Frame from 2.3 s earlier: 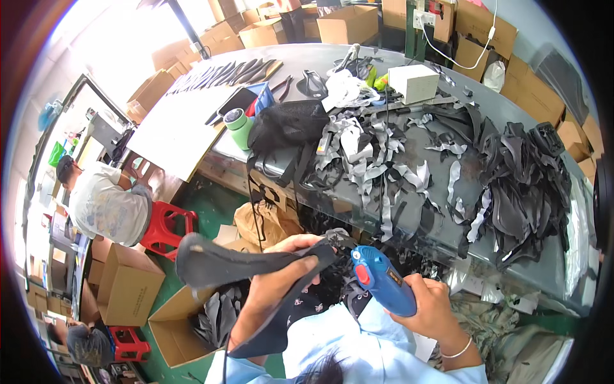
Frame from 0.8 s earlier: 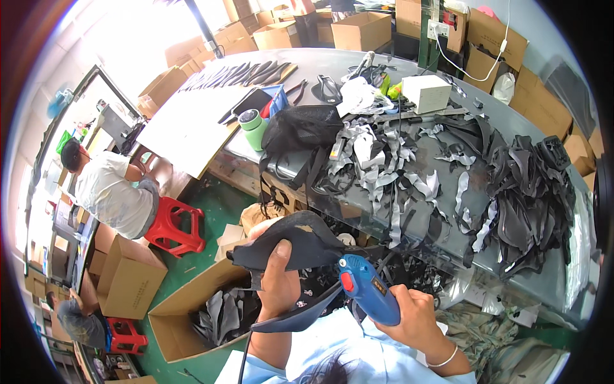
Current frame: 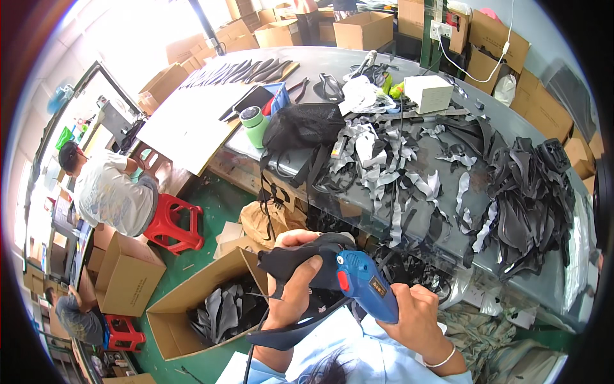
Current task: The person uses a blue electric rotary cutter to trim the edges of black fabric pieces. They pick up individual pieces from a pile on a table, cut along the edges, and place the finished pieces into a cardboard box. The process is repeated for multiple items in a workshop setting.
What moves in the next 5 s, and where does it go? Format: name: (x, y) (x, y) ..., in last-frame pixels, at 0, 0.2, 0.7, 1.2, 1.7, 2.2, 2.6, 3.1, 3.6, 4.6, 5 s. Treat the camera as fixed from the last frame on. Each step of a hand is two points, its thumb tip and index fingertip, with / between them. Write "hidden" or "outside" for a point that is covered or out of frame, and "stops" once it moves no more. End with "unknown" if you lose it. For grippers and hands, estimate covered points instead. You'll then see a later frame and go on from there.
blue electric cutter: (366, 285) (364, 289) (371, 285) (430, 228) (414, 235) (385, 273) (374, 282) (376, 286) (412, 272) (416, 268) (431, 273)
black forked fabric piece: (297, 261) (302, 262) (316, 314) (360, 273) (336, 262) (295, 249) (285, 258) (280, 248) (331, 276) hidden hidden
left hand: (316, 260)/(311, 236) (326, 265)/(323, 239) (342, 299)/(349, 273) (377, 298)/(384, 264) (347, 278)/(357, 263) (290, 265)/(305, 242) (299, 276)/(306, 249) (301, 267)/(310, 244) (352, 300)/(350, 285) (279, 304)/(283, 309) (433, 241)/(432, 243)
right hand: (377, 314)/(391, 293) (377, 315)/(391, 295) (375, 316)/(392, 290) (400, 266)/(423, 246) (400, 271)/(417, 250) (372, 307)/(400, 284) (363, 319)/(392, 290) (383, 313)/(398, 291) (392, 302)/(416, 283) (399, 296)/(420, 280) (412, 300)/(436, 286)

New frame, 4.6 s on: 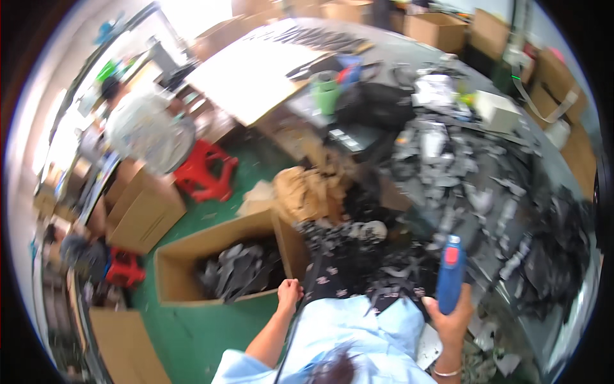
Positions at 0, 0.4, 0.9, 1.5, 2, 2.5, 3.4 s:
blue electric cutter: (450, 275) (462, 284) (484, 305) (491, 258) (479, 234) (455, 225) (462, 255)
black forked fabric piece: hidden hidden hidden (436, 171) (414, 177) (400, 260) (382, 256)
left hand: (295, 278)/(298, 284) (470, 253)/(466, 255) (520, 211)/(516, 209) (404, 185)/(402, 186) (370, 216)/(368, 211) (384, 306)/(389, 289) (366, 246)/(367, 230)
right hand: (427, 298)/(450, 288) (440, 306)/(463, 298) (462, 314)/(478, 314) (468, 275)/(482, 273) (454, 255)/(472, 249) (437, 254)/(455, 240) (429, 287)/(451, 270)

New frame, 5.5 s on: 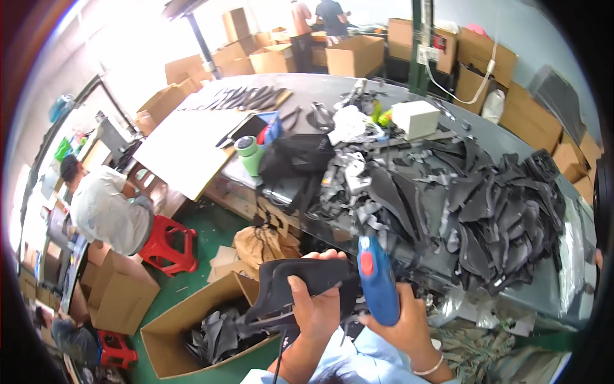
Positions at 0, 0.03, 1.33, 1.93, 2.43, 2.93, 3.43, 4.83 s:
blue electric cutter: (377, 281) (371, 286) (354, 307) (349, 311) (349, 309) (344, 316) (343, 321) (353, 308)
black forked fabric piece: (299, 286) (289, 285) (251, 290) (255, 305) (249, 295) (258, 272) (280, 291) (271, 308)
left hand: (291, 281)/(320, 258) (279, 283)/(307, 255) (279, 276)/(289, 259) (294, 286)/(285, 266) (306, 287)/(304, 268) (314, 297)/(323, 279) (334, 299)/(335, 287) (288, 256)/(281, 241)
right hand: (361, 318)/(387, 290) (358, 323)/(384, 295) (363, 337)/(375, 311) (357, 340)/(370, 314) (357, 337)/(369, 313) (358, 342)/(367, 320) (347, 353)/(358, 325) (350, 346)/(368, 315)

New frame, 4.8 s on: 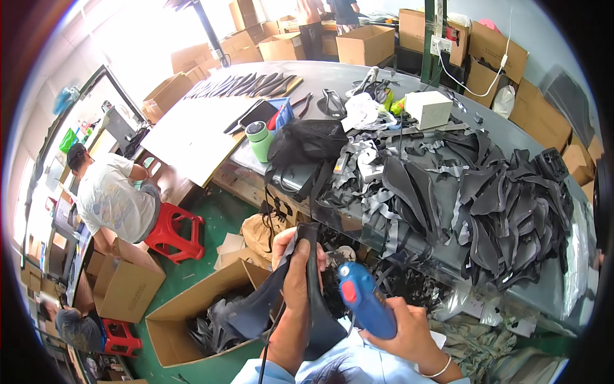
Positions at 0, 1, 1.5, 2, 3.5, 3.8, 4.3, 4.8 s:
blue electric cutter: (366, 300) (388, 295) (377, 304) (372, 308) (365, 302) (365, 301) (367, 309) (438, 232)
black forked fabric piece: (283, 298) (271, 273) (263, 271) (262, 279) (301, 279) (304, 278) (307, 332) (364, 276)
left hand: (303, 243)/(296, 228) (331, 269)/(338, 257) (341, 287)/(348, 273) (342, 290)/(354, 274) (316, 279)/(309, 258) (328, 280)/(325, 258) (345, 311)/(355, 284) (369, 293)/(384, 276)
right hand: (361, 338)/(381, 307) (398, 320)/(408, 301) (396, 325)/(402, 308) (386, 331)/(396, 313) (369, 331)/(383, 308) (376, 328)/(389, 307) (375, 331)/(391, 306) (409, 269)/(428, 251)

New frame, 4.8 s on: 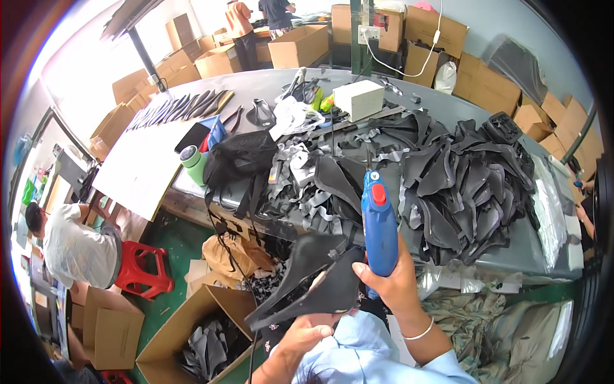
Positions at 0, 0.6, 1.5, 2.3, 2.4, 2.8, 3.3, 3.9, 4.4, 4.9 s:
blue electric cutter: (379, 226) (327, 292) (331, 300) (358, 273) (355, 272) (356, 275) (357, 280) (381, 267) (434, 219) (392, 219)
black forked fabric piece: (312, 283) (240, 286) (234, 273) (294, 330) (258, 336) (204, 344) hidden hidden hidden hidden
black forked fabric piece: (343, 185) (343, 185) (343, 185) (343, 185) (343, 185) (343, 185) (343, 185) (333, 170) (349, 203) (342, 219)
black forked fabric piece: hidden hidden hidden hidden hidden hidden hidden hidden (384, 209) (380, 196)
left hand: (320, 299)/(334, 279) (241, 300)/(243, 273) (247, 294)/(252, 274) (284, 335)/(290, 333) (256, 345)/(258, 344) (245, 343)/(249, 344) (337, 197)/(325, 201) (312, 166)/(297, 167) (317, 201)/(322, 196) (313, 215)/(316, 210)
right hand: (354, 269)/(373, 246) (327, 325)/(345, 297) (347, 322)/(353, 300) (353, 305)/(365, 282) (352, 303)/(362, 281) (351, 306)/(364, 285) (354, 309)/(372, 289) (369, 294)/(392, 281) (407, 245)/(427, 238) (387, 249)/(405, 228)

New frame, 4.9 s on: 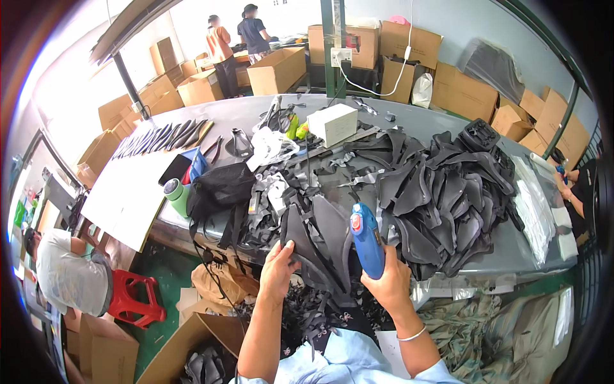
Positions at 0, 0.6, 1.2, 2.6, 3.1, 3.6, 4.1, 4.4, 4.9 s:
blue electric cutter: (367, 241) (395, 235) (300, 322) (323, 267) (293, 332) (300, 327) (301, 330) (304, 329) (298, 333)
black forked fabric piece: (319, 245) (285, 266) (252, 286) (263, 331) (207, 342) (202, 337) (197, 337) (197, 339) (201, 345)
black forked fabric piece: (353, 221) (347, 207) stops
left hand: (291, 243)/(294, 238) (253, 267)/(267, 256) (245, 327)/(250, 294) (268, 322)/(289, 299) (208, 333)/(215, 303) (217, 324)/(226, 303) (230, 318)/(231, 302) (215, 326)/(216, 307) (234, 322)/(230, 303)
right hand: (366, 269)/(381, 248) (371, 261)/(390, 254) (301, 359)/(321, 327) (305, 316)/(323, 285) (297, 364)/(310, 333) (305, 357)/(319, 329) (314, 354)/(323, 331) (317, 352)/(325, 330) (308, 361)/(318, 334)

